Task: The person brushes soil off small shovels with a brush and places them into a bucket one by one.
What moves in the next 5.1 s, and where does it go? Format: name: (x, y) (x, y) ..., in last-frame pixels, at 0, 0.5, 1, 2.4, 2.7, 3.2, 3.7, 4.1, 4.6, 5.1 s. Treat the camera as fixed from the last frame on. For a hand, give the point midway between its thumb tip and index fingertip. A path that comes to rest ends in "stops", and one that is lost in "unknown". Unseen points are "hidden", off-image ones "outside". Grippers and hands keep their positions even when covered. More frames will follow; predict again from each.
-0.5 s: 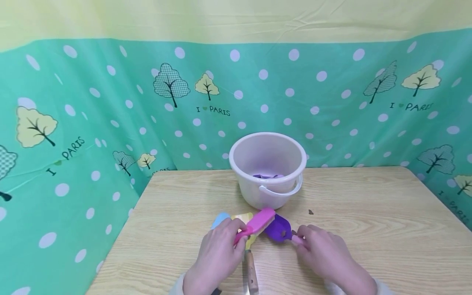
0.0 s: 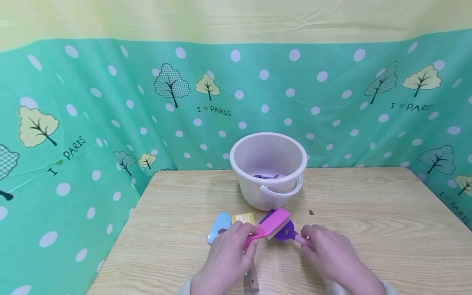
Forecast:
pink brush: (268, 227) (274, 234) (272, 235) (285, 244) (285, 245) (282, 244) (279, 241) (275, 240) (282, 238) (284, 241)
purple shovel with pink handle: (293, 234) (295, 235) (299, 238) (304, 242) (306, 244) (308, 245) (311, 248) stops
left hand: (255, 241) (262, 248) (260, 249) (273, 259) (274, 259) (273, 257) (269, 254) (265, 252) (271, 254) (273, 257)
right hand: (300, 246) (304, 246) (307, 248) (313, 253) (315, 254) (316, 257) (321, 258) stops

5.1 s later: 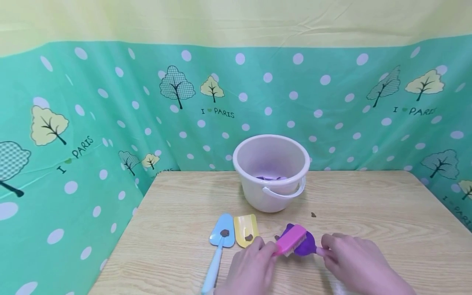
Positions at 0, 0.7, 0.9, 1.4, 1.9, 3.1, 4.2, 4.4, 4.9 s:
pink brush: (286, 243) (269, 232) (268, 229) (270, 226) (270, 224) (283, 230) (270, 226) (277, 228) (284, 233)
purple shovel with pink handle: (313, 248) (316, 245) (316, 239) (314, 237) (312, 237) (302, 240) (308, 237) (305, 239) (302, 241)
left hand: (276, 258) (259, 246) (258, 244) (261, 241) (261, 239) (271, 248) (261, 242) (267, 245) (272, 251)
right hand: (323, 262) (324, 256) (325, 250) (326, 249) (325, 249) (312, 251) (322, 249) (319, 249) (316, 254)

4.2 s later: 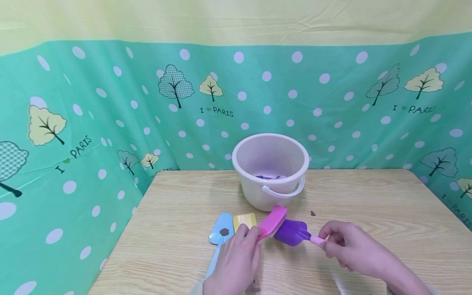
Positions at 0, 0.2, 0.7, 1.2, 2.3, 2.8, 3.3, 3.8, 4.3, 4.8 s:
pink brush: (269, 225) (277, 227) (283, 232) (270, 227) (264, 227) (261, 226) (260, 225) stops
purple shovel with pink handle: (308, 236) (305, 238) (302, 240) (304, 239) (311, 234) (315, 230) (325, 218) (329, 209) (330, 205) (332, 200)
left hand: (260, 241) (266, 244) (271, 250) (262, 244) (254, 242) (253, 241) (251, 239) stops
right hand: (321, 248) (318, 248) (315, 252) (316, 251) (324, 246) (328, 242) (334, 228) (337, 220) (340, 216) (343, 213)

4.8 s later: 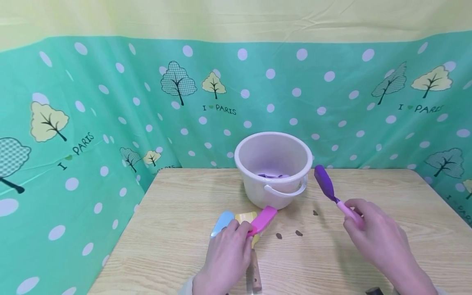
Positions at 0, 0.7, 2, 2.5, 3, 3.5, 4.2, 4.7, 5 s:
pink brush: (259, 224) (250, 219) (240, 218) (226, 214) (222, 214) (221, 214) (222, 215) stops
purple shovel with pink handle: (336, 200) (336, 191) (294, 155) (284, 152) (276, 160) (276, 168) (273, 175) (278, 176) (278, 176)
left hand: (250, 237) (241, 232) (231, 229) (218, 224) (213, 224) (212, 224) (213, 225) stops
right hand: (347, 213) (349, 206) (304, 161) (293, 155) (281, 159) (282, 166) (283, 174) (277, 166) (278, 156)

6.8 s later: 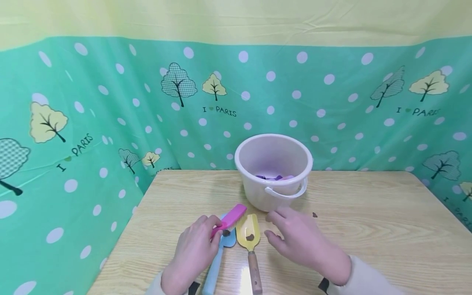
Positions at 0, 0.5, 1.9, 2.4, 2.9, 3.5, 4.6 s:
pink brush: (228, 220) (229, 221) (230, 222) (231, 223) (232, 223) (233, 223) (243, 221)
yellow shovel with wooden handle: (251, 251) (251, 251) (251, 246) (257, 246) (261, 245) (265, 243) (279, 237)
left hand: (217, 232) (219, 231) (220, 232) (222, 234) (222, 234) (223, 234) (231, 236)
right hand: (264, 230) (254, 246) (247, 274) (256, 267) (258, 255) (263, 250) (286, 248)

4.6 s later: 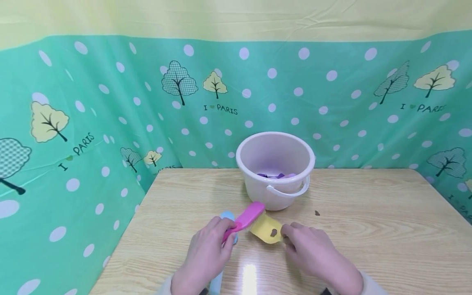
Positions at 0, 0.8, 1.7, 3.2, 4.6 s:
pink brush: (244, 220) (257, 230) (260, 235) (252, 230) (251, 232)
yellow shovel with wooden handle: (281, 236) (280, 238) (280, 238) (290, 240) (292, 242)
left hand: (233, 235) (244, 244) (248, 249) (240, 245) (240, 246)
right hand: (287, 247) (287, 250) (287, 249) (298, 251) (300, 252)

